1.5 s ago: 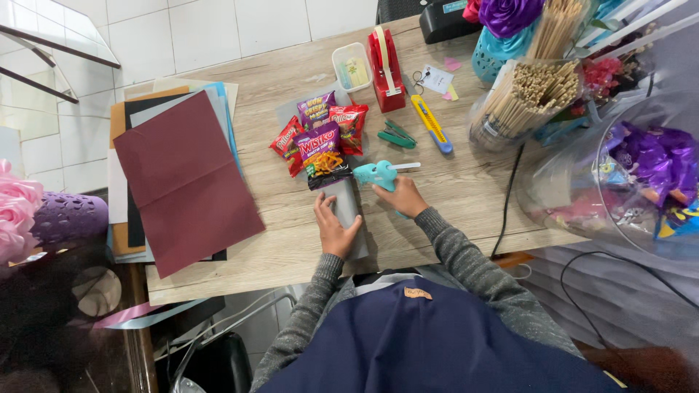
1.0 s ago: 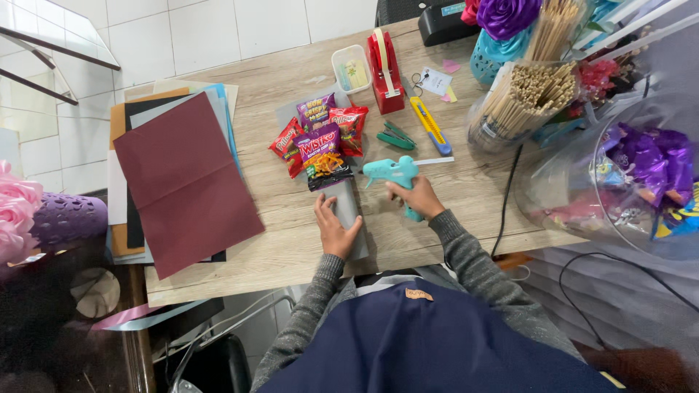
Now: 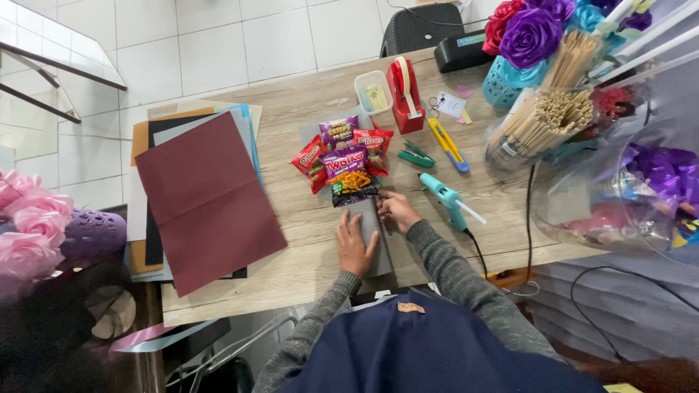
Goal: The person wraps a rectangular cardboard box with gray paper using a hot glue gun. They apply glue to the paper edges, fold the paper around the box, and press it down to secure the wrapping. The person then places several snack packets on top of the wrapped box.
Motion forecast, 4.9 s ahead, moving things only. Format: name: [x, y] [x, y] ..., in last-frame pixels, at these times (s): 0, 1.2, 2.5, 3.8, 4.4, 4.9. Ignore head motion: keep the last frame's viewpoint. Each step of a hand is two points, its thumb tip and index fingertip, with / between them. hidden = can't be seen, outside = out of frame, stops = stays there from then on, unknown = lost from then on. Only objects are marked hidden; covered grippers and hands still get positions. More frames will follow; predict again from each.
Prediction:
teal hot glue gun: [446, 200] [445, 198] [366, 240] [359, 220] stops
gray wrapped box with snack packets attached: [352, 183] [352, 183] [323, 184] [318, 175] [324, 173] [324, 173]
left hand: [377, 233]/[360, 216] [432, 246]/[418, 207] [312, 233]/[307, 210] [316, 197]/[319, 178] [325, 189]/[327, 172] [325, 189]/[327, 172]
right hand: [382, 210]/[377, 194] [451, 223]/[472, 206] [345, 247]/[355, 239] [344, 228]/[346, 225] [342, 224]/[346, 221] [346, 223]/[350, 221]

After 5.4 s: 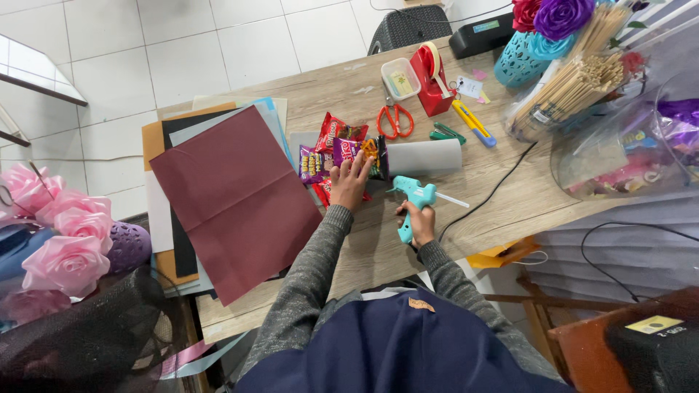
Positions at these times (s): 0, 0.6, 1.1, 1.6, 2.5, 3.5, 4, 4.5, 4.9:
teal hot glue gun: [415, 195] [503, 173] [500, 179] stops
gray wrapped box with snack packets attached: [369, 158] [377, 158] [377, 158] [374, 168] stops
left hand: [364, 177]/[372, 157] [411, 198]/[419, 174] [373, 199]/[369, 182] [387, 202]/[372, 197] [351, 196]/[350, 199] [381, 198]/[344, 195] [381, 196]/[360, 188] [377, 196]/[359, 194] [379, 197]/[357, 195]
right hand: [400, 204]/[402, 203] [489, 183]/[498, 181] [481, 225]/[496, 219] [411, 195]/[408, 157] [396, 219]/[388, 172] [394, 192]/[400, 175] [390, 193]/[385, 180] [386, 193]/[385, 181] [388, 194]/[390, 174]

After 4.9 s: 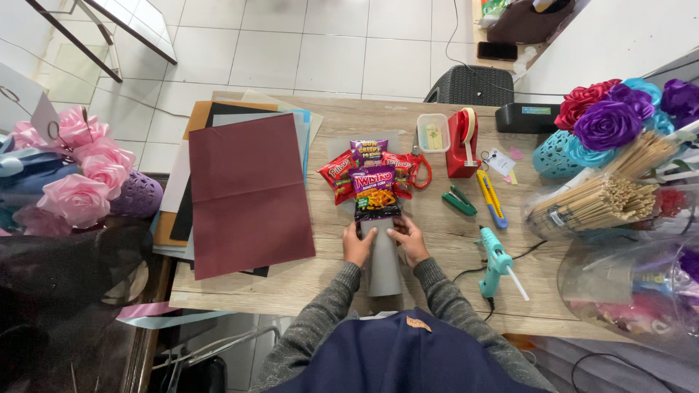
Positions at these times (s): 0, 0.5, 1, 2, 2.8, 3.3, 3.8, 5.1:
gray wrapped box with snack packets attached: [376, 202] [370, 202] [368, 201] [367, 201] [365, 201] [357, 207] [357, 206] [360, 190]
left hand: [376, 229]/[358, 219] [374, 230]/[350, 220] [378, 231]/[344, 217] [376, 230]/[350, 221] [372, 229]/[349, 218] [376, 238]/[340, 232] [375, 238]/[345, 231] [353, 209]/[340, 185]
right hand: [384, 230]/[394, 212] [392, 212]/[392, 211] [386, 217]/[388, 215] [379, 219]/[382, 213] [373, 224]/[377, 217] [377, 224]/[378, 222] [378, 223]/[377, 222] [364, 222]/[390, 205]

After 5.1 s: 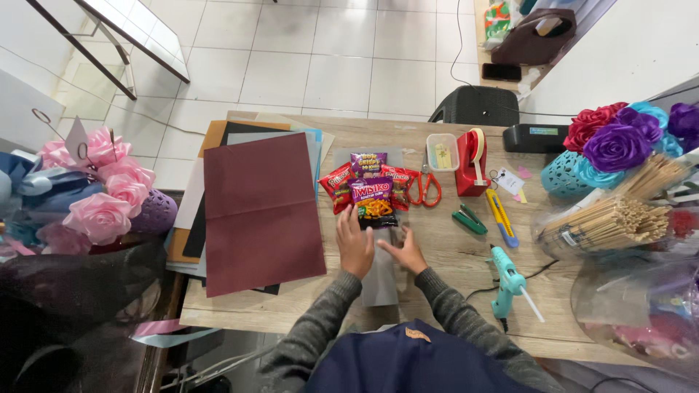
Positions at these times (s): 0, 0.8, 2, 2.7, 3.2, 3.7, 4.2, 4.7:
gray wrapped box with snack packets attached: [374, 210] [379, 214] [376, 188] [378, 182] stops
translucent gray paper sheet: [311, 150] [311, 150] [311, 150] [311, 199] [315, 198] [312, 197] [316, 179] [374, 207]
maroon paper sheet: [263, 212] [263, 212] [263, 212] [256, 210] [253, 212] [250, 211] [250, 208] [245, 218]
left hand: [368, 229]/[356, 206] [397, 161]/[392, 149] [379, 244]/[373, 217] [291, 267]/[282, 240] [287, 268]/[280, 242] [279, 268]/[272, 242] [281, 273]/[277, 243] [338, 299]/[310, 240]
right hand: [378, 241]/[403, 225] [363, 263]/[365, 221] [365, 258]/[371, 221] [297, 236]/[294, 232] [312, 240]/[317, 237] [322, 226]/[328, 225] [324, 213]/[329, 208] [408, 215]/[416, 218]

